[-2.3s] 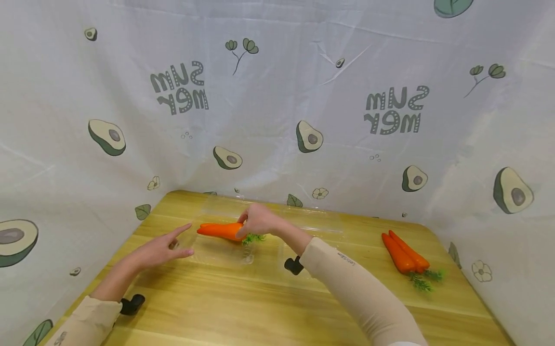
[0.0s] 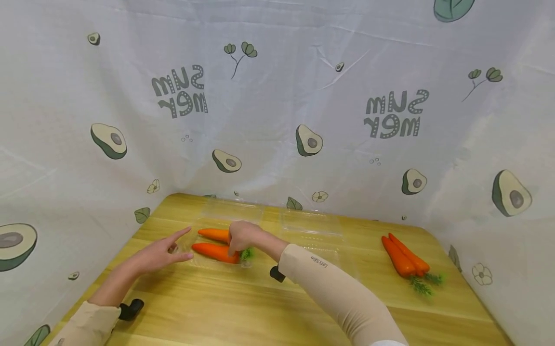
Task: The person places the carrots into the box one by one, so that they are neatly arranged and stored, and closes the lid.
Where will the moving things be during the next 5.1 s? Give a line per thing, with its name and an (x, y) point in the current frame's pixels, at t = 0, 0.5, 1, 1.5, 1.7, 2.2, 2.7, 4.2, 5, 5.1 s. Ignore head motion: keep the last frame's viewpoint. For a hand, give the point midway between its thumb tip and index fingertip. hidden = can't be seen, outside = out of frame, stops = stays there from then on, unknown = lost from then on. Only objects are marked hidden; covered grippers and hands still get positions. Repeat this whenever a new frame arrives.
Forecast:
left hand: (200, 243) (200, 243) (200, 241) (203, 228) (205, 222) (208, 211) (210, 209) stops
right hand: (241, 256) (239, 250) (245, 236) (253, 220) (259, 213) (265, 215) (270, 213) (267, 219) stops

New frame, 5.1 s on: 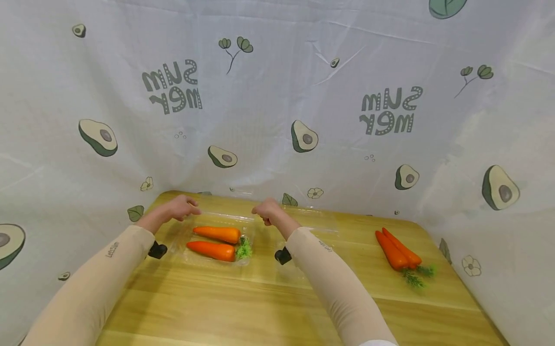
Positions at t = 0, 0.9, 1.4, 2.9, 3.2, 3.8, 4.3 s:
left hand: (207, 210) (204, 208) (202, 203) (198, 197) (196, 197) (194, 202) (194, 207)

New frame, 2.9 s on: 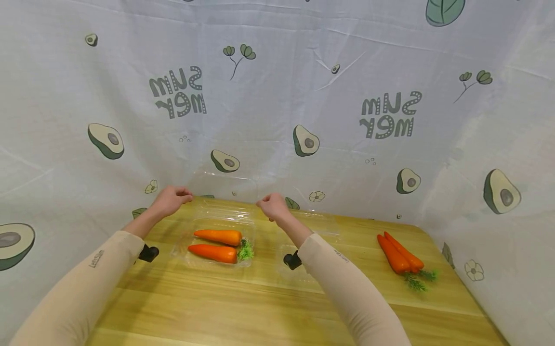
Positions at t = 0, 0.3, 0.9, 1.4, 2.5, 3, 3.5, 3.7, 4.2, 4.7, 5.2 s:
left hand: (201, 199) (199, 199) (197, 204) (197, 209) (195, 215) (194, 215) (194, 221) (194, 222) (193, 226) (187, 227) (188, 232)
right hand: (267, 208) (267, 208) (265, 213) (264, 219) (261, 255) (263, 253) (265, 251) (265, 253) (264, 254) (265, 255) (271, 256)

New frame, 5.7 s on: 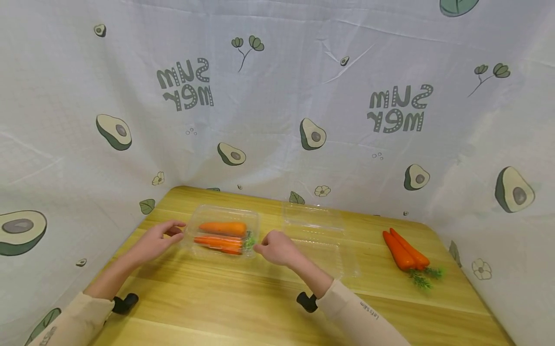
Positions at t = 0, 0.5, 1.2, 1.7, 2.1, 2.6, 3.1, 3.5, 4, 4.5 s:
left hand: (194, 231) (193, 236) (192, 250) (193, 250) (191, 249) stops
right hand: (270, 254) (269, 257) (265, 259) (264, 257) (258, 258) (256, 256) (262, 257) (263, 258) (262, 258) (257, 258)

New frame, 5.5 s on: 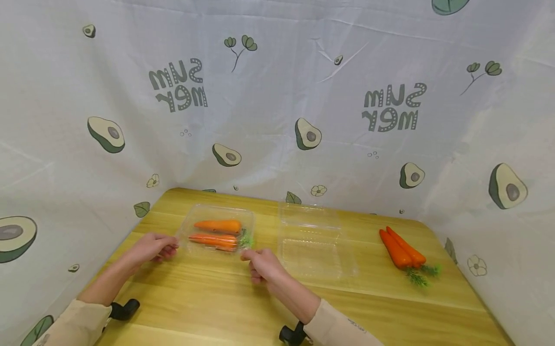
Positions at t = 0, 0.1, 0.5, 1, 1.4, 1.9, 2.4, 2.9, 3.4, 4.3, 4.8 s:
left hand: (186, 247) (185, 245) (181, 231) (192, 224) (210, 226) (235, 228) (262, 233) (283, 241) (294, 247) (296, 250) (298, 250)
right hand: (249, 258) (250, 259) (253, 261) (268, 250) (283, 240) (302, 235) (321, 233) (336, 232) (351, 233) (372, 237) (385, 241)

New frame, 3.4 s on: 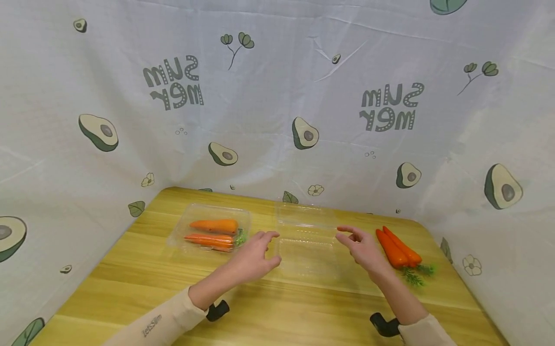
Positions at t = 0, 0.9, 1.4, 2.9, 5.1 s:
right hand: (348, 233) (369, 237) (381, 241) (411, 253) (411, 266)

